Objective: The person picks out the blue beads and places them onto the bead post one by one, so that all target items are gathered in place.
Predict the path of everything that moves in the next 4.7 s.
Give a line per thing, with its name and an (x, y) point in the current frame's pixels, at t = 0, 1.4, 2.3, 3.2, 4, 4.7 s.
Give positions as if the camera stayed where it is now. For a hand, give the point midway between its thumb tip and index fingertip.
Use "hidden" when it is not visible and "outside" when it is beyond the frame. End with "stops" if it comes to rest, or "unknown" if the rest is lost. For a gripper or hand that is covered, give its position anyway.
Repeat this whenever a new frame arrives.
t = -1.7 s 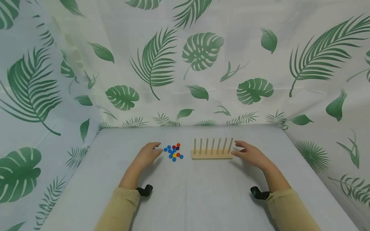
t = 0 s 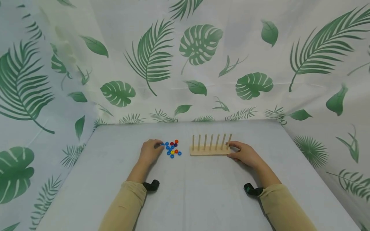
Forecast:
blue bead: (162, 145) (189, 131) (192, 133) (194, 136) (193, 144) (193, 148)
left hand: (169, 144) (197, 132) (200, 133) (201, 137) (200, 144) (200, 147)

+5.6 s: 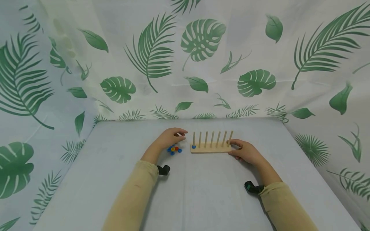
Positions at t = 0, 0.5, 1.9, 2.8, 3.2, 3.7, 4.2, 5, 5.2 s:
blue bead: (167, 141) (167, 141) (167, 140) (166, 138) (165, 135) (169, 130) (176, 127) (188, 129) (190, 130)
left hand: (193, 135) (178, 134) (174, 140) (173, 139) (173, 136) (177, 130) (185, 128) (196, 130) (198, 130)

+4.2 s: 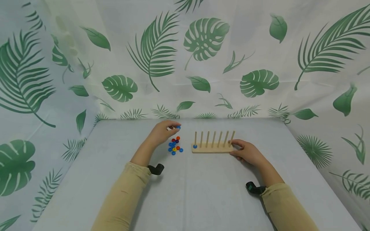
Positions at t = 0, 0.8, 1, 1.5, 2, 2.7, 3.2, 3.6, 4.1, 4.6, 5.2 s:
blue bead: (178, 127) (190, 129) (192, 130) (196, 130) (196, 132) (196, 136) (196, 139) (196, 141) (196, 144) stops
left hand: (186, 128) (198, 129) (200, 130) (203, 131) (204, 132) (203, 136) (202, 137) (202, 140) (202, 143) (202, 144) (198, 142)

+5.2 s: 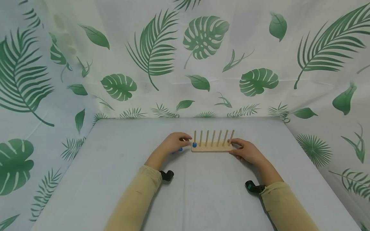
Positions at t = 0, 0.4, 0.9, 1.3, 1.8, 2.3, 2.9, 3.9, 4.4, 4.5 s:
blue bead: (170, 149) (170, 149) (170, 149) (170, 149) (169, 149) (169, 148) (169, 147) (169, 144) stops
left hand: (197, 141) (186, 142) (177, 146) (175, 147) (176, 148) (176, 148) (176, 148) (175, 145) (176, 142) (176, 141)

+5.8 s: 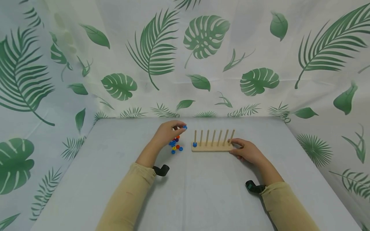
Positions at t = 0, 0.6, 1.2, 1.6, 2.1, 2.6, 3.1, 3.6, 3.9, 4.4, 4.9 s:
blue bead: (185, 127) (194, 129) (196, 131) (196, 133) (196, 137) (195, 141) stops
left hand: (192, 128) (201, 129) (203, 131) (203, 133) (202, 136) (202, 141) (202, 143) (199, 139) (191, 136) (179, 139) (176, 142)

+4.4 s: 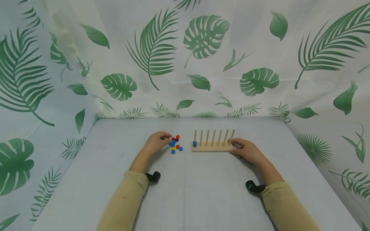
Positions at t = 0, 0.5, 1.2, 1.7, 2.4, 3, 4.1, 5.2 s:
blue bead: (170, 144) (170, 144) (170, 143) (170, 144) (170, 141) (176, 134) (192, 128) (196, 132)
left hand: (178, 139) (176, 142) (177, 144) (177, 145) (177, 142) (184, 134) (200, 129) (203, 132)

